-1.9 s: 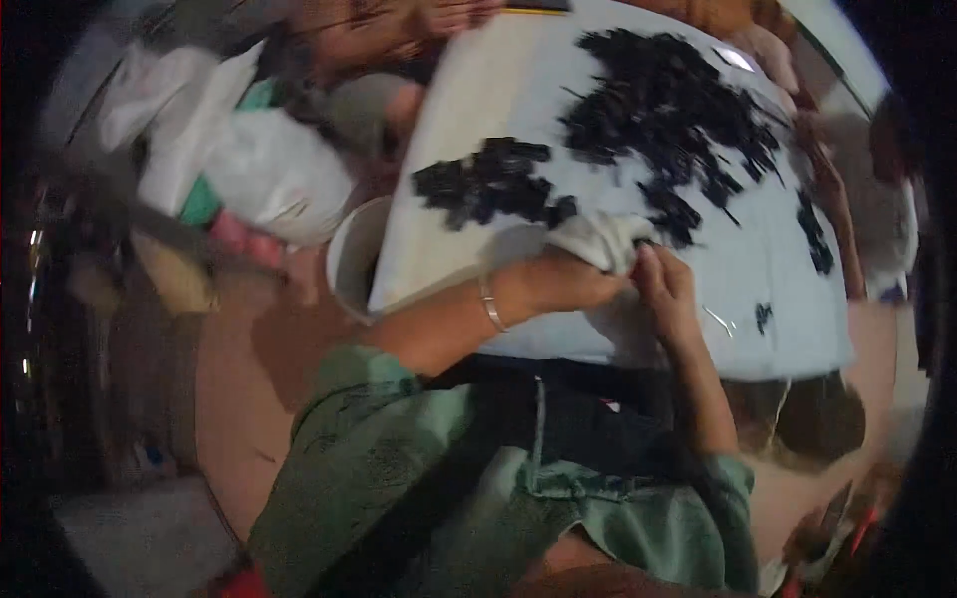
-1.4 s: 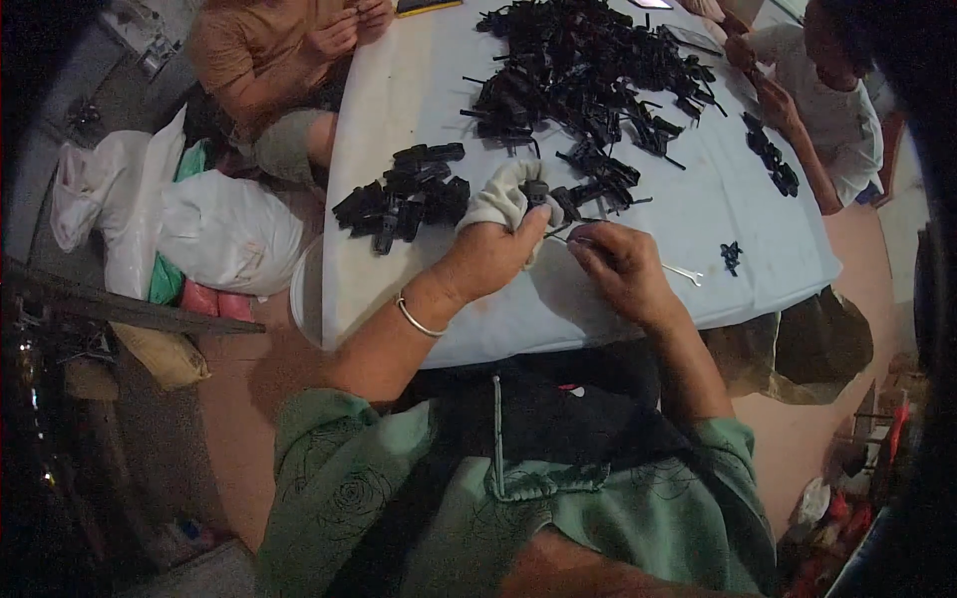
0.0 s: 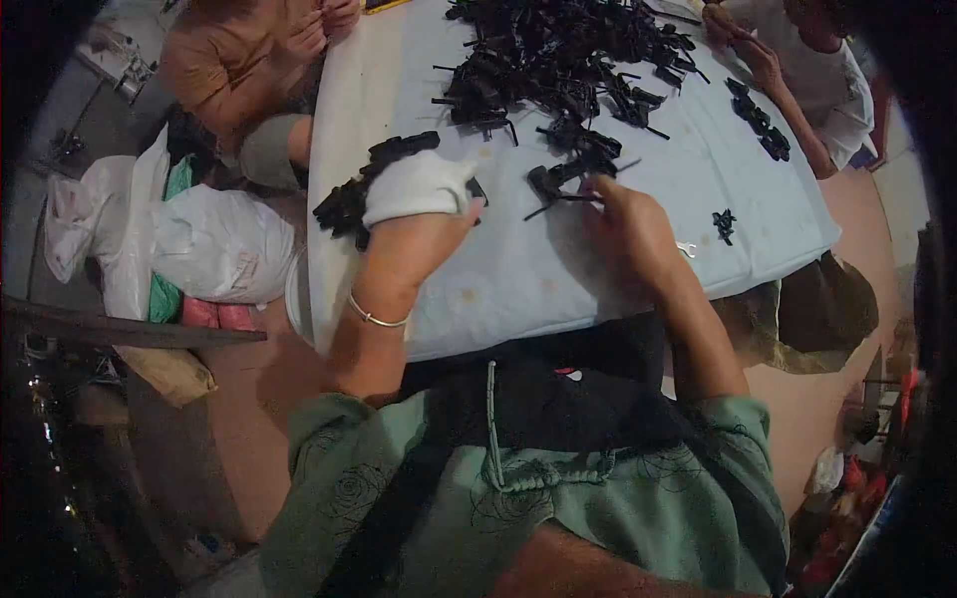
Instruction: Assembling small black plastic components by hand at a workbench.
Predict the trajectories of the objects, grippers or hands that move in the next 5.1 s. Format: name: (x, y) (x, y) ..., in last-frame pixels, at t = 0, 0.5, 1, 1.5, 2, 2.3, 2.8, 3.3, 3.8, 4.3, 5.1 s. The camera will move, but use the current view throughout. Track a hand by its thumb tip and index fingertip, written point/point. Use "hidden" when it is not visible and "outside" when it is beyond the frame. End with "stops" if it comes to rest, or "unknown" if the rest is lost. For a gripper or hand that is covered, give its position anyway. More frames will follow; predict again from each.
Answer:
black plastic part: (476, 190) (434, 191) (434, 191) (434, 191) (434, 191) (434, 191) (434, 191) (434, 191) (434, 191) hidden hidden
black plastic part: (547, 182) (561, 181) (550, 199) (548, 204) (528, 184) (525, 183) (550, 218) (545, 214) (522, 195) hidden hidden
black plastic part: hidden hidden (569, 174) (569, 174) (569, 174) (569, 174) (569, 174) (569, 174) (566, 181) (570, 236) (561, 201)
left hand: (478, 203)/(474, 173) (527, 198)/(523, 180) (543, 214)/(546, 183) (547, 227)/(552, 200) (534, 202)/(533, 174) (530, 198)/(531, 165) (547, 239)/(560, 206) (542, 239)/(544, 202) (524, 215)/(528, 185) (533, 207)/(539, 191) (543, 216)/(549, 191)
right hand: (587, 206)/(590, 194) (577, 226)/(581, 217) (539, 238)/(565, 230) (554, 217)/(562, 232) (561, 221)/(559, 219) (567, 233)/(564, 223) (558, 228)/(566, 222) (549, 227)/(553, 247) (555, 200)/(564, 200) (576, 252)/(564, 243) (550, 229)/(568, 214)

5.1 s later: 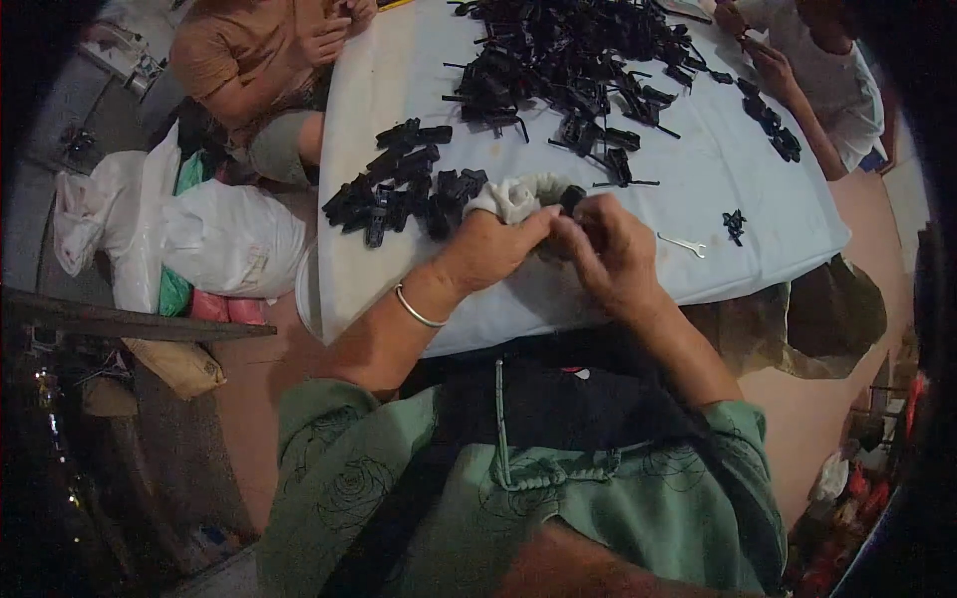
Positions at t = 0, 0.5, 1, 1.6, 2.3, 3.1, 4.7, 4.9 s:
black plastic part: (571, 199) (562, 201) (534, 174) (545, 197) hidden hidden hidden hidden
black plastic part: (618, 167) (618, 167) (618, 167) (618, 167) (615, 167) (562, 208) (546, 207) hidden
thin metal trimming tool: hidden hidden (564, 215) (557, 220) (640, 183) hidden hidden hidden
left hand: (554, 214)/(560, 189) (564, 227)/(565, 194) (542, 195)/(539, 167) (546, 216)/(555, 186) (508, 185)/(498, 157) (563, 225)/(566, 203) (555, 226)/(552, 197) (525, 209)/(529, 185)
right hand: (560, 228)/(578, 213) (572, 214)/(580, 225) (570, 213)/(576, 223) (567, 223)/(573, 234) (650, 193)/(655, 187) (572, 209)/(578, 228) (551, 220)/(559, 245) (562, 209)/(571, 229)

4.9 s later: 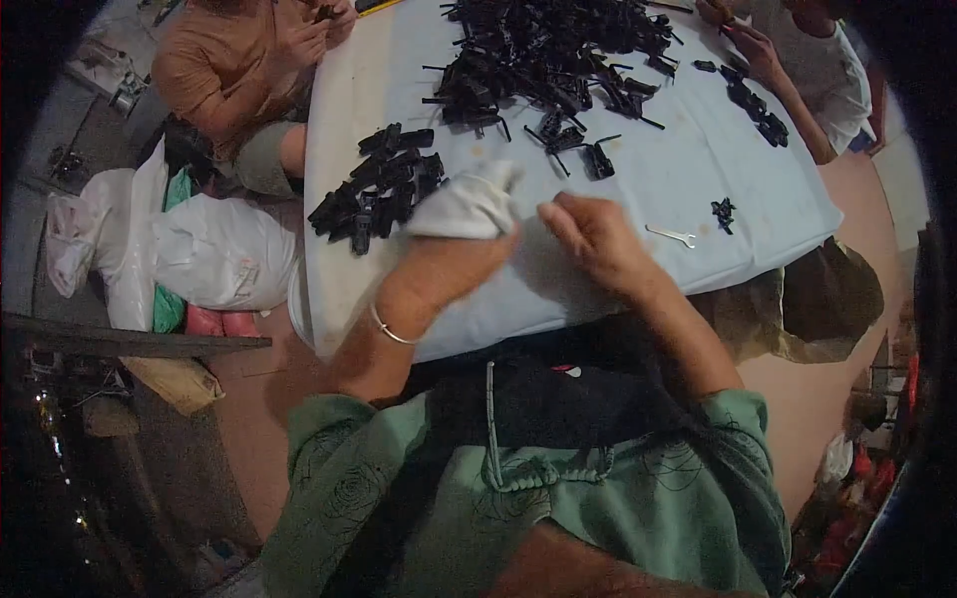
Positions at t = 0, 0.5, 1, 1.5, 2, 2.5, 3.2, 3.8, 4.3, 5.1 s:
black plastic part: (597, 161) (595, 201) (553, 206) (548, 207) (555, 206) (544, 205) (542, 199) (542, 200) (543, 198) (511, 175)
left hand: (509, 209)/(512, 185) (544, 203)/(554, 168) (549, 217)/(554, 191) (546, 227)/(547, 196) (547, 232)/(547, 213) (545, 223)/(542, 193) (546, 219)/(545, 195) (542, 215)/(540, 187) (541, 210)/(543, 190) (524, 189)/(525, 166)
right hand: (547, 207)/(557, 226) (616, 208)/(629, 194) (549, 248)/(562, 238) (553, 215)/(555, 236) (547, 212)/(548, 243) (551, 213)/(543, 238) (560, 203)/(548, 232) (550, 200)/(541, 230) (553, 209)/(547, 238) (561, 227)/(558, 214)

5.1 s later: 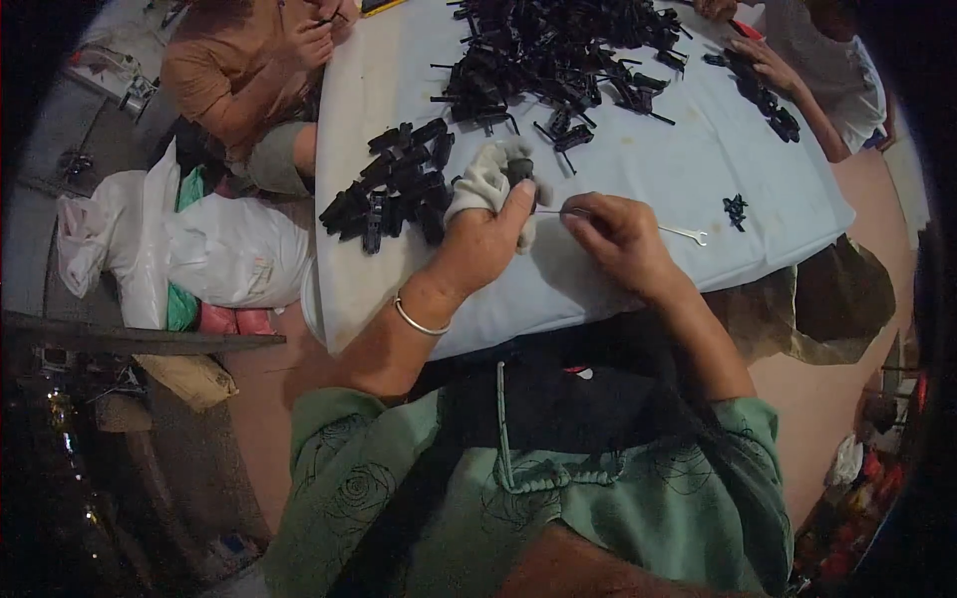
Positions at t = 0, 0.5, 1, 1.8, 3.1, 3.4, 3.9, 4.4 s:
black plastic part: (519, 172) (543, 193) (547, 202) hidden hidden hidden hidden hidden
black plastic part: (571, 139) (571, 139) (571, 139) (556, 187) (548, 197) (521, 170) (549, 193) (551, 198)
left hand: (533, 186)/(534, 163) (549, 212)/(555, 187) (550, 222)/(551, 186) (553, 204)/(550, 176) (549, 214)/(547, 191) (533, 189)/(527, 165) (553, 213)/(560, 187) (552, 220)/(555, 197)
right hand: (571, 224)/(569, 210) (565, 213)/(574, 234) (554, 214)/(561, 244) (582, 235)/(577, 225) (552, 200)/(545, 224) (566, 222)/(566, 212) (564, 205)/(569, 219) (562, 209)/(567, 225)

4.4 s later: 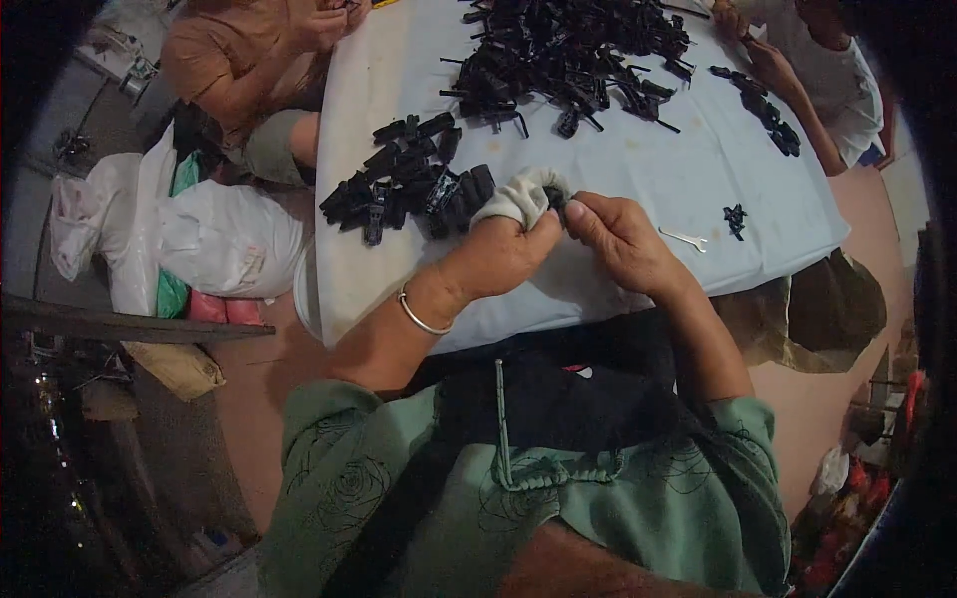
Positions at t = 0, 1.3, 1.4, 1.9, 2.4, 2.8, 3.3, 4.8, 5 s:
small pile of trimmed black parts: (404, 181) (407, 200) (388, 209) (315, 308) hidden hidden hidden hidden hidden
thin metal trimming tool: hidden hidden hidden (341, 211) (440, 221) (535, 236) (528, 234) (722, 170) hidden
left hand: (556, 220)/(559, 198) (441, 154)/(436, 134) (413, 162)/(411, 143) (301, 220)/(303, 210) (424, 117)/(434, 106) (304, 181)/(310, 185) (454, 78)/(454, 50) (509, 195)/(517, 184) (508, 243)/(514, 232)
right hand: (567, 209)/(570, 226) (432, 239)/(457, 160) (409, 243)/(430, 166) (342, 240)/(341, 197) (553, 223)/(551, 217) (535, 242)/(534, 232) (530, 246)/(528, 233) (721, 189)/(722, 178) (709, 181)/(705, 167)

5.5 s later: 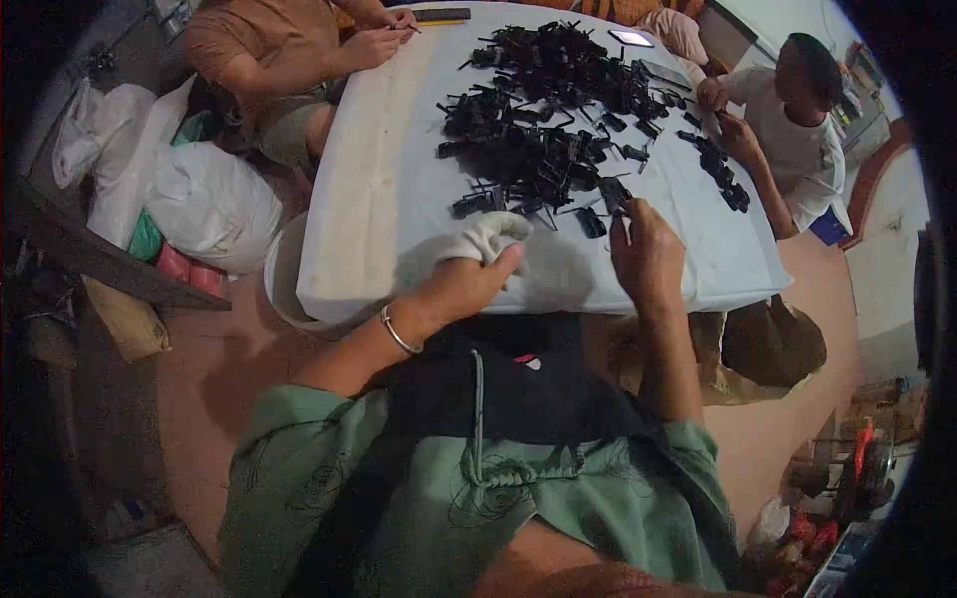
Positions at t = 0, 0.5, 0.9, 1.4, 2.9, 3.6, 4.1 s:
black plastic part: (613, 193) (536, 249) (539, 260) (541, 258) (528, 258) (437, 229) (377, 211)
black plastic part: (591, 223) (591, 223) (591, 223) (591, 223) (591, 223) (594, 222) (530, 258)
left hand: (520, 249)/(525, 232) (528, 248)/(532, 232) (547, 269)/(555, 254) (531, 269)/(538, 247) (526, 276)/(535, 247) (445, 217)/(452, 198) (531, 271)/(539, 254)
right hand: (615, 223)/(621, 217) (547, 289)/(554, 264) (552, 252)/(562, 252) (540, 263)/(537, 288) (529, 272)/(532, 290) (598, 242)/(614, 232) (538, 296)/(547, 272)

